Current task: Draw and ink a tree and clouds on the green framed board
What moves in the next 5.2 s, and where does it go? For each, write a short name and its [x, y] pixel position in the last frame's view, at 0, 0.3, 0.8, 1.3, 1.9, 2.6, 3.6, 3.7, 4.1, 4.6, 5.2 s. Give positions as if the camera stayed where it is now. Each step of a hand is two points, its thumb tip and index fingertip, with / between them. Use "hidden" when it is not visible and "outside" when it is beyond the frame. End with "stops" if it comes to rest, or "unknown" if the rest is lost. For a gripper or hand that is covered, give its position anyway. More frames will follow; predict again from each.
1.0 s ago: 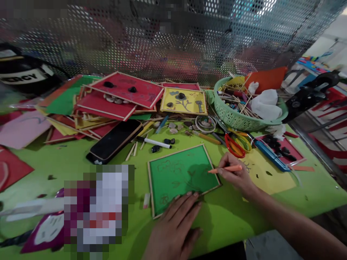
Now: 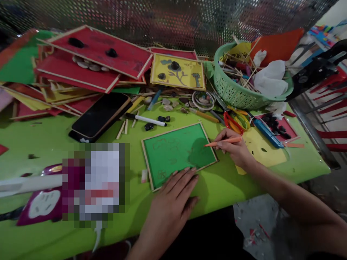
right hand: [215, 143]/[216, 143] [215, 146]/[221, 147] stops

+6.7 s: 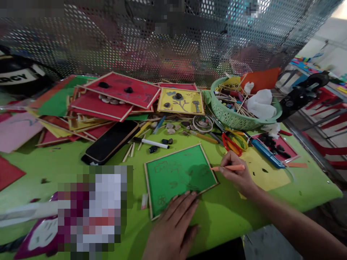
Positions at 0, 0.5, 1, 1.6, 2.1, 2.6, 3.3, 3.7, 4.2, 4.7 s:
orange marker pen: [228, 168] [228, 168] [228, 168] [227, 169] [224, 171] [223, 173] [221, 179] [225, 174] stops
right hand: [219, 167]/[224, 168] [219, 168]/[224, 169] [219, 168]/[225, 170] [219, 168]/[224, 170] [216, 170]/[221, 172] [215, 172]/[219, 176] [216, 176]/[217, 182] [217, 171]/[220, 176] stops

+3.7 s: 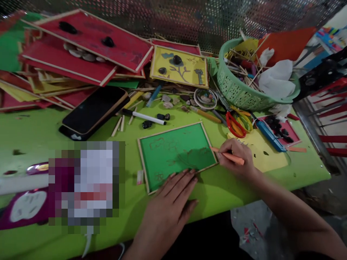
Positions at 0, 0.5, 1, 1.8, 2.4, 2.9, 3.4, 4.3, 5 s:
orange marker pen: [228, 155] [227, 154] [226, 155] [225, 159] [224, 162] [226, 162] [226, 160] [233, 151] [228, 154]
right hand: [219, 152]/[222, 157] [219, 151]/[222, 155] [218, 151]/[222, 156] [219, 154]/[220, 160] [219, 157]/[220, 165] [219, 157]/[221, 163] [219, 157]/[222, 164] [224, 150]/[229, 153] [218, 154]/[224, 156]

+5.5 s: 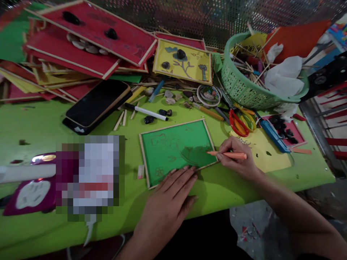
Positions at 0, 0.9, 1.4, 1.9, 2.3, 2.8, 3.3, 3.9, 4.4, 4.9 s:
right hand: [216, 153]/[223, 156] [216, 154]/[223, 156] [216, 153]/[223, 156] [216, 154]/[222, 156] [217, 156]/[222, 158] [217, 160]/[223, 161] [217, 158]/[223, 159] [221, 148]/[228, 151] [220, 148]/[227, 152] [220, 153]/[227, 155]

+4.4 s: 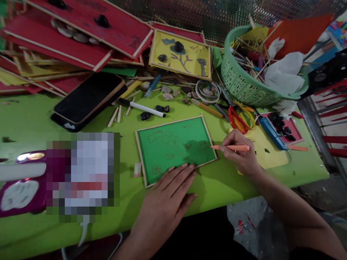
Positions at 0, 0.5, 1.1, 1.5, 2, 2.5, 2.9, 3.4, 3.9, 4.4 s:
orange marker pen: [230, 148] [231, 150] [234, 152] [235, 151] [224, 155] [222, 156] [227, 154] [232, 155] [233, 156] [232, 160]
right hand: [219, 145]/[226, 150] [219, 150]/[226, 152] [224, 153]/[230, 155] [222, 152]/[229, 154] [212, 157]/[220, 158] [212, 159]/[218, 159] [216, 155]/[224, 156] [223, 155]/[229, 157] [222, 156]/[229, 158] [222, 157]/[229, 162]

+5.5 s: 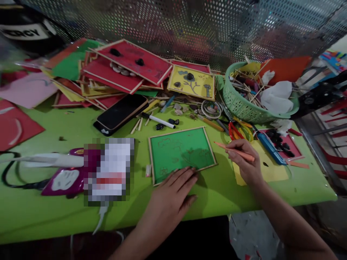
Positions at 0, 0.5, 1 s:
left hand: [192, 191]/[199, 177] [194, 186]/[201, 173] [224, 235]/[228, 209]
right hand: [228, 151]/[228, 149] [231, 149]/[227, 147] [228, 148]/[224, 142]

